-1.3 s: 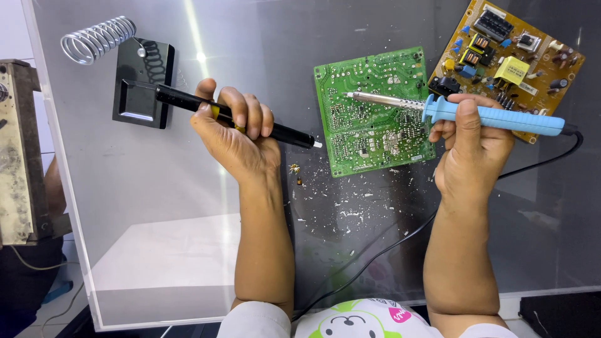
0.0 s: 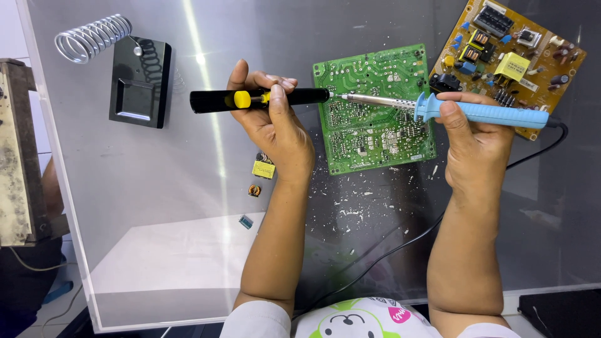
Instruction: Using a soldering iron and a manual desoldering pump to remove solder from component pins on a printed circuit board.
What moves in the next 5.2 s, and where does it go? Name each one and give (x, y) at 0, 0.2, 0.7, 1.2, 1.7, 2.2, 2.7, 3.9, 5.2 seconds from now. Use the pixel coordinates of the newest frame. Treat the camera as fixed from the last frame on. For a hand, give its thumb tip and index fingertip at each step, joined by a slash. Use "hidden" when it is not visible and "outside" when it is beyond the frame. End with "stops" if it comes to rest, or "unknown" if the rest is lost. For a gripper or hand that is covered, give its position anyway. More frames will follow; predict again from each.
blue-handled soldering iron: (445, 110) (446, 109) (453, 109) (492, 99) (495, 105) (480, 105) (478, 107) (490, 106) (484, 133)
black and yellow desoldering pump: (264, 98) (267, 98) (272, 98) (267, 105) (244, 115) (266, 103) (278, 93) (302, 95) (304, 85)
left hand: (275, 91)/(242, 69) (280, 90)/(249, 67) (286, 92)/(257, 68) (281, 107)/(269, 75) (219, 104)/(218, 80) (272, 100)/(260, 80) (297, 87)/(267, 58) (316, 88)/(288, 64) (323, 99)/(311, 103)
right hand: (446, 101)/(445, 99) (448, 100)/(446, 98) (457, 100)/(456, 99) (516, 92)/(493, 94) (527, 91)/(493, 98) (503, 89)/(476, 97) (494, 91)/(475, 98) (501, 95)/(490, 97) (517, 149)/(493, 125)

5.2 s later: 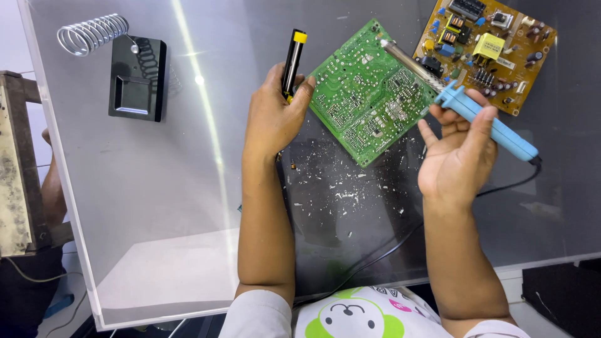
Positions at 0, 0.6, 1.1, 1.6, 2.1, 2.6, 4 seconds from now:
blue-handled soldering iron: (463, 102) (466, 75) (463, 110) (454, 114) (453, 116) (453, 118) (439, 131)
black and yellow desoldering pump: (292, 69) (258, 80) (262, 91) (272, 90) stops
green circuit board: (369, 93) (357, 97) (357, 97) (357, 97) (357, 97) (357, 97) (347, 90)
left hand: (311, 81)/(300, 88) (286, 95)/(265, 64) (281, 81)/(242, 54) (292, 83)/(257, 56) (295, 82)/(259, 56) (295, 82)/(259, 55) (293, 84)/(253, 63)
right hand: (494, 113)/(472, 95) (503, 78)/(470, 68) (504, 95)/(461, 107) (492, 101)/(453, 110) (492, 102)/(453, 110) (490, 105)/(453, 113) (464, 118)/(442, 125)

